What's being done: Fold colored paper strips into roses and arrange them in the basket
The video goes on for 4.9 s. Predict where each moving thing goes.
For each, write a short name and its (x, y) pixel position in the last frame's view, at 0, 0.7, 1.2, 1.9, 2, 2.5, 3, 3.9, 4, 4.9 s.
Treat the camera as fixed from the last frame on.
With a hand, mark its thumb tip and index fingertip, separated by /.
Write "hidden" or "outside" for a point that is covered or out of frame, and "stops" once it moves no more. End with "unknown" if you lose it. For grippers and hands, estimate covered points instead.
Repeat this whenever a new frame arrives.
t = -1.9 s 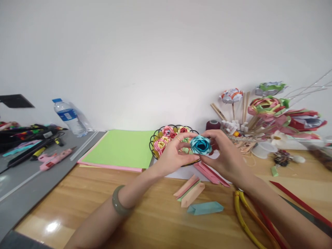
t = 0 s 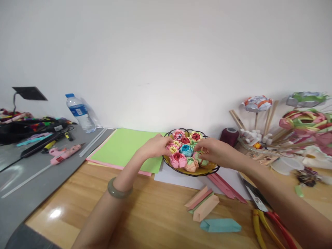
pink and yellow paper rose: (173, 147) (169, 137) (168, 136) (172, 148) (173, 148) (174, 148) (172, 149) (173, 152) stops
peach and yellow paper rose: (203, 149) (211, 148) stops
left hand: (172, 154)/(173, 148) (169, 134)/(168, 132) (167, 132)/(166, 133) (170, 149)/(172, 145) (171, 150)/(173, 146) (176, 155)/(170, 149) (171, 145)/(170, 145) (194, 161)/(193, 160) (208, 186)/(205, 187) (199, 211)/(205, 206)
right hand: (199, 154)/(195, 153) (184, 154)/(178, 151) (183, 162)/(180, 157) (187, 166)/(185, 162) (187, 166)/(184, 162) (184, 167)/(185, 158) (185, 166)/(184, 155) (214, 206)/(213, 210) unknown

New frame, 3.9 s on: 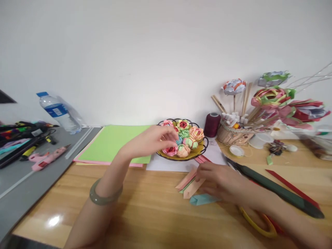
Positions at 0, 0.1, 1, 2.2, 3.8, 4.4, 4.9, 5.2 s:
pink paper rose with red center: (170, 150) (170, 150) (170, 150) (171, 149) (171, 126) (162, 125) (158, 126) (158, 128)
peach and yellow paper rose: (196, 133) (196, 133) (196, 133) (196, 133) (180, 145) (174, 148) stops
left hand: (178, 145)/(178, 145) (193, 165)/(191, 167) (188, 190)/(194, 185) (169, 151)/(177, 143) (170, 125)/(169, 128) (159, 124)/(160, 125) (155, 127)/(156, 127) (155, 129)/(157, 129)

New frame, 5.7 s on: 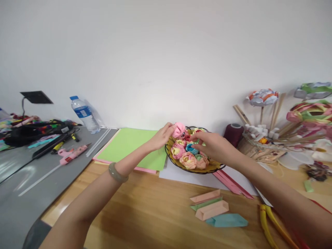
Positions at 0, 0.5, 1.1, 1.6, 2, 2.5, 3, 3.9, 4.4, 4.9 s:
pink paper rose with red center: (178, 130) (179, 136) (172, 128) (197, 133) (215, 144) stops
blue folded paper strip: (227, 221) (227, 221) (227, 221) (227, 221) (227, 221) (227, 221) (224, 221) (224, 232) stops
pink folded paper strip: (235, 184) (235, 184) (235, 184) (235, 184) (235, 184) (235, 184) (235, 184) (237, 184) (239, 171) (251, 193)
peach folded paper strip: (205, 196) (205, 196) (205, 196) (205, 196) (205, 196) (205, 196) (211, 195) (215, 195) (206, 192) (223, 176)
left hand: (175, 126)/(175, 133) (177, 133)/(174, 140) (174, 128)/(171, 129) (199, 138)/(200, 128) (216, 146)/(220, 140) (195, 126)/(200, 127) (202, 204)/(207, 211) (227, 221)/(225, 220) (204, 195)/(198, 193) (219, 185)/(217, 188)
right hand: (192, 145)/(188, 143) (182, 145)/(183, 142) (197, 145)/(196, 143) (227, 146)/(222, 146) (240, 154)/(234, 152) (248, 166)/(243, 165) (236, 228)/(227, 223) (234, 184)/(233, 187) (243, 173)/(243, 178) (248, 185)/(249, 191)

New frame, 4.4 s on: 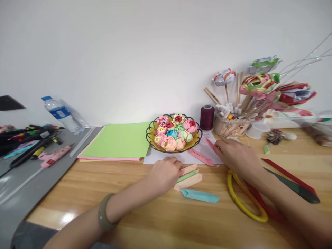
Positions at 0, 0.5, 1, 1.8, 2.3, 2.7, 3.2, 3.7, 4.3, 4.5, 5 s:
pink folded paper strip: (213, 146) (213, 157) (210, 154) (213, 159) (204, 173) (204, 174) (204, 174) (206, 174) (203, 163) (206, 157) (213, 169)
peach folded paper strip: (188, 169) (199, 152) (207, 148) (218, 150) hidden hidden hidden hidden hidden hidden hidden
left hand: (183, 170)/(179, 170) (192, 158)/(190, 161) (210, 159)/(206, 155) (195, 147)/(197, 150) (140, 151)/(139, 141) (137, 160)/(138, 146) outside outside (194, 183)/(195, 188) (196, 165)/(200, 162) (209, 158)/(207, 163)
right hand: (215, 146)/(217, 152) (211, 152)/(214, 157) (208, 151)/(211, 153) (213, 153)/(214, 160) (206, 162)/(204, 165) (262, 159)/(263, 163) (264, 166)/(272, 173) (206, 165)/(210, 176) (205, 164)/(206, 170) (205, 155)/(210, 163) (211, 160)/(214, 168)

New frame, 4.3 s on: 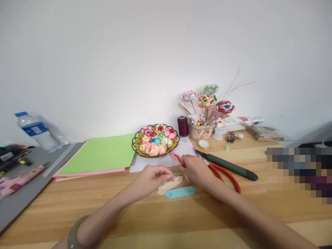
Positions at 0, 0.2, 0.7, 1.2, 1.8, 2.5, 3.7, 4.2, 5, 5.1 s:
pink folded paper strip: (181, 161) (180, 154) (185, 161) (176, 161) (169, 156) (161, 149) (160, 149) (152, 149) (171, 150) (171, 151)
peach and green folded paper strips: (170, 185) (170, 185) (170, 185) (170, 185) (170, 185) (166, 184) (164, 178) (176, 150) stops
left hand: (172, 176)/(174, 181) (173, 161)/(177, 159) (182, 154)/(182, 159) (180, 159)/(183, 157) (174, 154)/(178, 155) (166, 148)/(170, 150) (165, 149)/(169, 148) (158, 149)/(159, 148) (176, 152)/(178, 148) (176, 153)/(178, 152)
right hand: (183, 163)/(184, 168) (180, 154)/(185, 160) (184, 156)/(186, 162) (178, 165)/(176, 160) (177, 168)/(171, 161) (172, 177)/(165, 177) (170, 172)/(169, 177) (180, 152)/(177, 152) (175, 154)/(174, 157) (174, 156)/(176, 161)

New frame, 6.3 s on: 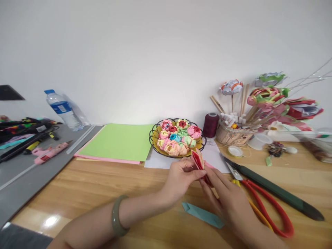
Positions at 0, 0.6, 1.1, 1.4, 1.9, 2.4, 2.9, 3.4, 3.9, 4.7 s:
blue folded paper strip: (203, 215) (203, 215) (203, 215) (203, 215) (203, 215) (203, 215) (203, 215) (203, 215) (206, 199) (210, 175)
pink folded paper strip: (200, 167) (198, 164) (201, 162) (192, 150) (179, 139) (183, 141) (184, 144) (191, 154) (201, 165) (199, 169)
pink folded paper strip: hidden hidden hidden (212, 171) (207, 169) (202, 188) (196, 212) (194, 224) (190, 200) (204, 165)
peach and green folded paper strips: (202, 165) (199, 163) (202, 161) (194, 150) (181, 139) (185, 141) (186, 144) (194, 154) (203, 165) (201, 170)
left hand: (209, 171)/(209, 170) (200, 158)/(205, 157) (213, 169)/(216, 166) (201, 154)/(202, 153) (189, 141)/(190, 141) (191, 143)/(192, 144) (193, 145)/(194, 148) (201, 157)/(203, 158) (213, 173)/(212, 174) (209, 172)/(207, 174)
right hand: (203, 181)/(197, 170) (206, 177)/(197, 159) (206, 175)/(208, 191) (210, 162)/(206, 162) (210, 173)/(210, 180) unknown

